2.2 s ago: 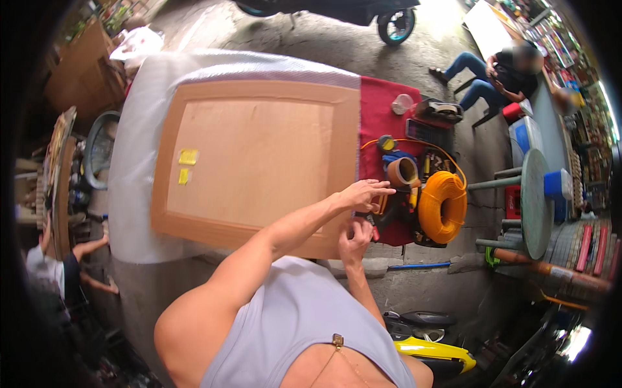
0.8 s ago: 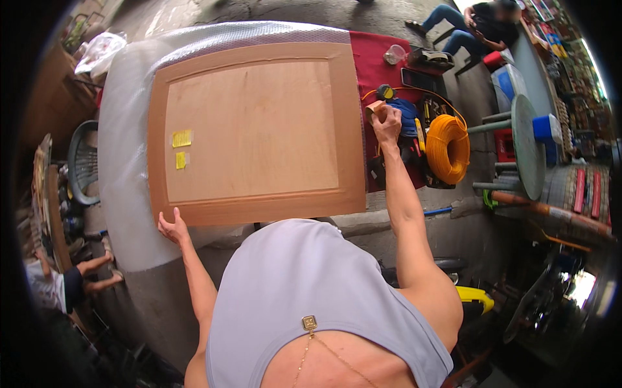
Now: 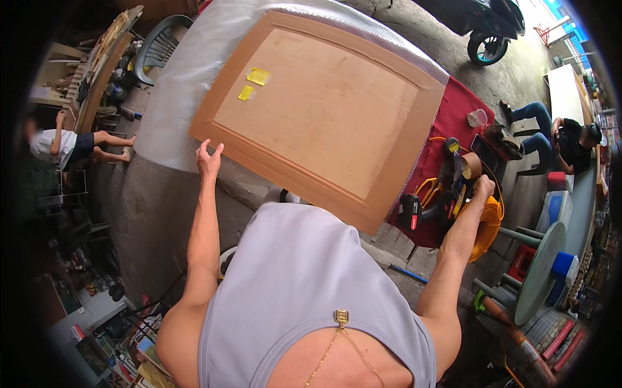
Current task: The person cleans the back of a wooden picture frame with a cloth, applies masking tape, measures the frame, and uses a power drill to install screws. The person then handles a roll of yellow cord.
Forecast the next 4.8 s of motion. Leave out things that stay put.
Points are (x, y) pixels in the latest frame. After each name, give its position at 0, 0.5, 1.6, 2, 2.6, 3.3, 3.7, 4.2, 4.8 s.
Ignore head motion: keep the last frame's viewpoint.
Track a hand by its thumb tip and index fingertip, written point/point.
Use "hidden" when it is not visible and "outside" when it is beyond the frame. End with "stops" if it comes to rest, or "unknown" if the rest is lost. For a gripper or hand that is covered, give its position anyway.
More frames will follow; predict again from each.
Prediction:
wooden framed painting: (319, 113) (324, 110) (274, 29) (191, 5) outside (413, 6) outside (387, 3) (336, 83)
brown tape roll: (470, 166) (481, 152) stops
left hand: (221, 145)/(208, 140) (228, 99)/(214, 92) outside/(125, 10) unknown
right hand: (487, 173)/(486, 179) (404, 175)/(421, 179) (394, 114)/(387, 126) (299, 83)/(281, 94) (352, 79)/(328, 78) (444, 125)/(425, 101) (552, 162)/(549, 148) unknown

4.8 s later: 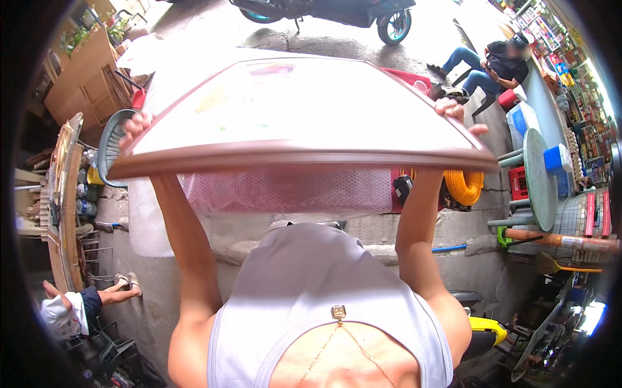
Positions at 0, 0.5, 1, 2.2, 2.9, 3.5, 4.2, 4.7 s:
wooden framed painting: (303, 112) (299, 120) (294, 124) (198, 96) (365, 109) (354, 108) (337, 123) (324, 115)
left hand: (126, 139)/(138, 139) (171, 189)/(182, 168) (199, 169)/(212, 181) (105, 78)/(94, 83) (254, 123)/(247, 139) (272, 154)/(259, 169) (258, 174)/(255, 169) (224, 156)/(229, 161)
right hand: (487, 138)/(451, 115) (448, 163)/(419, 148) (405, 165)/(397, 172) (273, 107)/(267, 112) (432, 33)/(411, 22) (441, 113)/(440, 121) (436, 128)/(436, 134) (416, 127)/(413, 132)

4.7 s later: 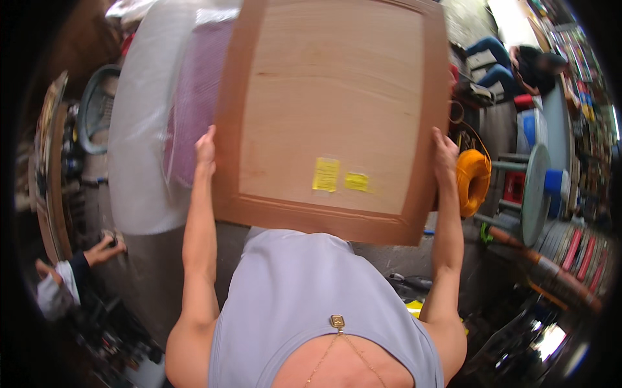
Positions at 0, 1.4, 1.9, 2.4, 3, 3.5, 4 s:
wooden framed painting: (332, 107) (293, 108) (275, 99) (298, 113) stops
black and yellow tape measure: (427, 111) (427, 111) (427, 111) (427, 114) (397, 123) (386, 189) (345, 235)
left hand: (211, 126)/(216, 130) (193, 131)/(184, 131) (187, 169)/(174, 175) (413, 117)/(427, 106) (387, 109)/(389, 104) (374, 175)/(378, 171) (340, 230)/(332, 216)
right hand: (433, 130)/(428, 132) (368, 132)/(383, 134) (436, 115)/(440, 113) (420, 196)/(423, 191) (434, 211)/(436, 209) (402, 171)/(405, 166) (396, 166)/(398, 156)

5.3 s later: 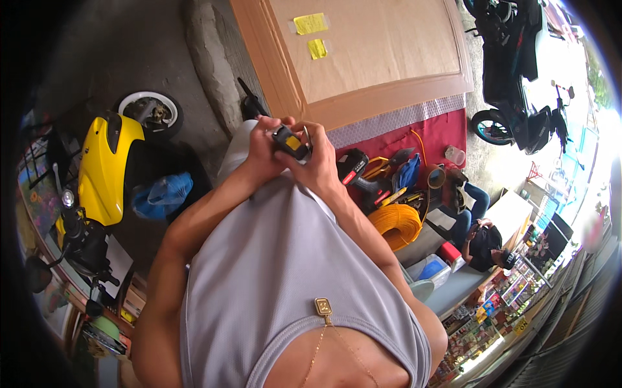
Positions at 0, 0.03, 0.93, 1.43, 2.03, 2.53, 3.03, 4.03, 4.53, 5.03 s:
black and yellow tape measure: (291, 143) (294, 144) (355, 132) (485, 95) (481, 88) (456, 95) (421, 104) (411, 104) (406, 105) (401, 107)
left hand: (275, 119)/(290, 121) (279, 122)/(295, 124) (310, 140)/(308, 136) (272, 142)/(262, 138) (267, 146)/(254, 143) (273, 144)/(263, 140) (277, 140)/(266, 137) (374, 136)/(375, 111) (373, 137)/(376, 111) (369, 137)/(373, 112)
right hand: (281, 157)/(301, 134) (283, 155)/(301, 131) (356, 136)/(349, 121) (482, 97)/(482, 87) (480, 93)/(478, 84) (455, 99)/(453, 87) (417, 109)/(416, 96) (406, 112)/(408, 97) (401, 116)/(403, 100) (398, 115)/(405, 97)

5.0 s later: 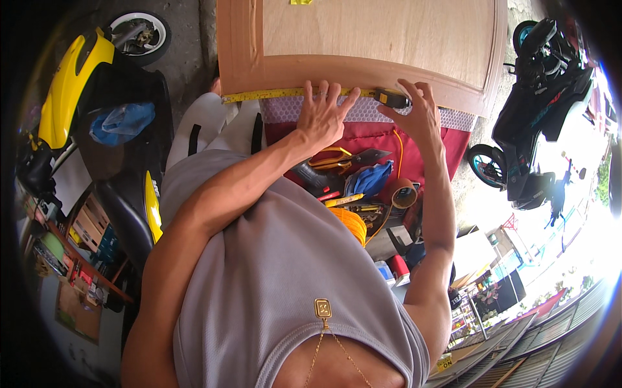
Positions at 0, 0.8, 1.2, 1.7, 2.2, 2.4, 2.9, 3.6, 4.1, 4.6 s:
black and yellow tape measure: (392, 98) hidden hidden hidden hidden hidden (359, 107) (292, 98) outside outside
thin metal drill bit: hidden hidden hidden hidden hidden hidden (369, 105) (306, 71) outside hidden
left hand: (339, 120)/(355, 91) (338, 114)/(355, 93) (341, 114)/(357, 95) (339, 114)/(357, 93) (343, 113)/(356, 95) (340, 106)/(359, 91) (328, 119)/(341, 112) (271, 78)/(273, 80) outside outside
right hand: (384, 106)/(401, 87) (363, 95)/(361, 91) (370, 100)/(361, 90) (366, 102)/(362, 91) (364, 107)/(364, 99) (365, 97)/(371, 91) (369, 127)/(375, 122) (296, 94)/(302, 66) outside outside

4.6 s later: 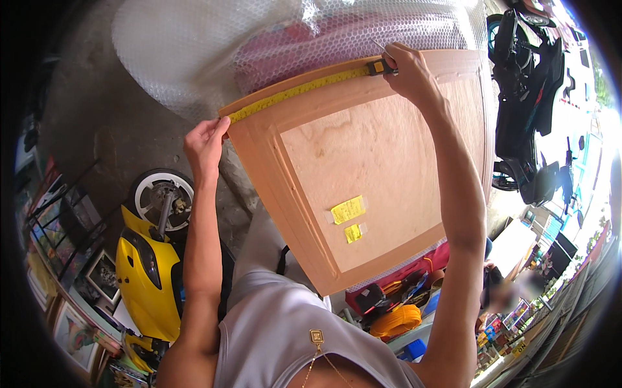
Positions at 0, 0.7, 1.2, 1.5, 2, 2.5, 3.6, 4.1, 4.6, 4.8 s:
black and yellow tape measure: (381, 67) (382, 75) (394, 72) (391, 71) hidden hidden (444, 190) hidden hidden hidden
thin metal drill bit: (380, 47) (386, 62) (363, 73) (359, 72) hidden hidden (469, 197) (393, 259) stops
left hand: (225, 118)/(224, 121) (377, 105)/(367, 71) (374, 109)/(366, 76) (376, 110)/(366, 77) (377, 107)/(366, 77) (378, 103)/(366, 74) (342, 265)/(337, 250) (388, 256)/(387, 247) stops
right hand: (395, 68)/(397, 64) (390, 68)/(393, 65) (374, 81)/(376, 78) (373, 81)/(374, 79) (368, 74)/(369, 77) (361, 71)/(366, 69) (459, 201)/(456, 204) (395, 265)/(394, 261) stops

